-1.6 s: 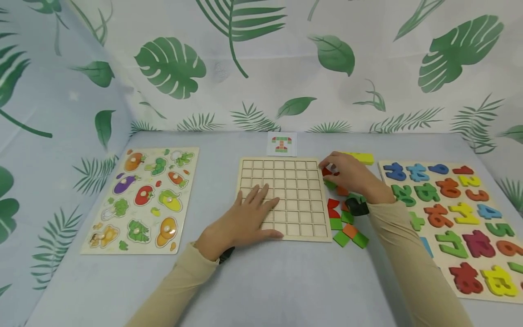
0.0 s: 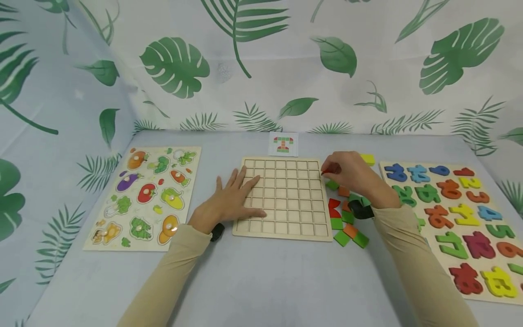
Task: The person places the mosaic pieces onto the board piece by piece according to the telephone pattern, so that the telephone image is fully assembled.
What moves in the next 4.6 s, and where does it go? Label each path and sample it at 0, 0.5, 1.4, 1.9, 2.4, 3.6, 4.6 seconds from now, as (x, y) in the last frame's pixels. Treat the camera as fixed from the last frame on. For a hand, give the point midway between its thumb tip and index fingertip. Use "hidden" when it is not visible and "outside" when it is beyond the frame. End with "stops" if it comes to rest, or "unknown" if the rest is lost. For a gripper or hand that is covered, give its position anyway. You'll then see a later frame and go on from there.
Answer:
red quarter-circle tile: (331, 169) (316, 168) (307, 170) (302, 173) stops
right hand: (331, 175) (322, 172) (314, 169) (310, 171) (309, 171) (339, 158) (353, 175)

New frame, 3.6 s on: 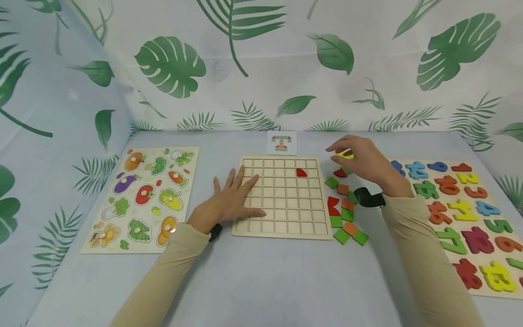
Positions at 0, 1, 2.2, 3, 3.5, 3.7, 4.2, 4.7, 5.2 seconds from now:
green square tile: (347, 170) (348, 169) (352, 175) (297, 166) (292, 171) stops
right hand: (337, 156) (352, 173) (358, 177) (306, 164) (300, 168) (298, 168) (297, 169) stops

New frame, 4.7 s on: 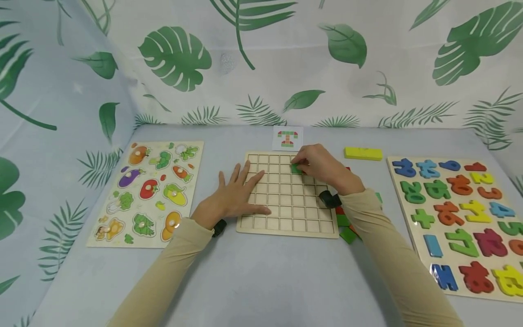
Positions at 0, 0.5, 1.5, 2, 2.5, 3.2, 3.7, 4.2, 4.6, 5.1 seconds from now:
green square tile: (376, 198) (376, 198) (376, 198) (375, 197) (376, 196) (376, 197) (358, 179) (308, 158) (292, 161) (286, 167)
right hand: (303, 166) (302, 169) (356, 188) (381, 201) (382, 199) (383, 200) (364, 183) (316, 161) (300, 161) (293, 166)

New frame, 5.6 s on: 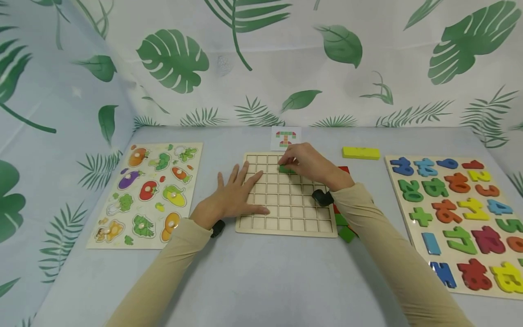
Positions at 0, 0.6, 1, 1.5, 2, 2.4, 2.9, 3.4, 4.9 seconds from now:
right hand: (290, 168) (290, 167) (288, 166) (288, 167) (289, 167) (309, 163) (351, 185) (369, 197) (367, 195)

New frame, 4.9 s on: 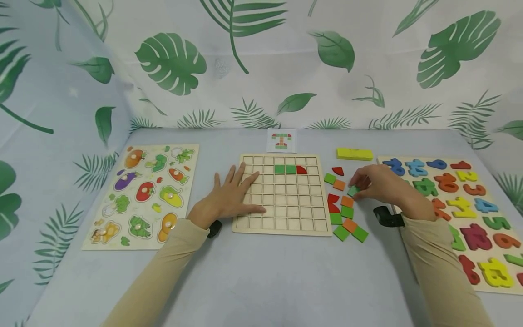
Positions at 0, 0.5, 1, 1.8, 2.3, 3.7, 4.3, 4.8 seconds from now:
green square tile: (353, 191) (354, 188) (331, 171) (272, 163) (270, 168) stops
right hand: (360, 194) (361, 189) (338, 172) (280, 162) (277, 165) (276, 167) (276, 170) (303, 165)

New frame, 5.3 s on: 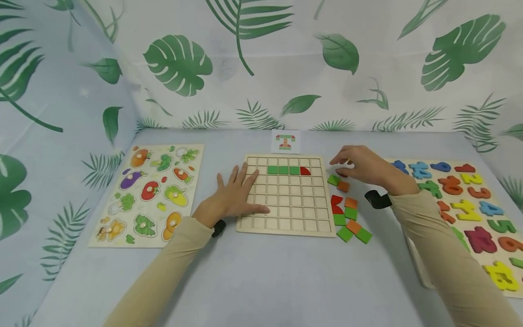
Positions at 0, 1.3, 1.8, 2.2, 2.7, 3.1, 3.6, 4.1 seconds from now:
red quarter-circle tile: (342, 174) (341, 169) (343, 170) (339, 168) (304, 160) (275, 165) (264, 168) (262, 170)
right hand: (342, 170) (350, 172) (348, 174) (344, 173) (309, 167) (281, 172) (271, 169) (270, 168)

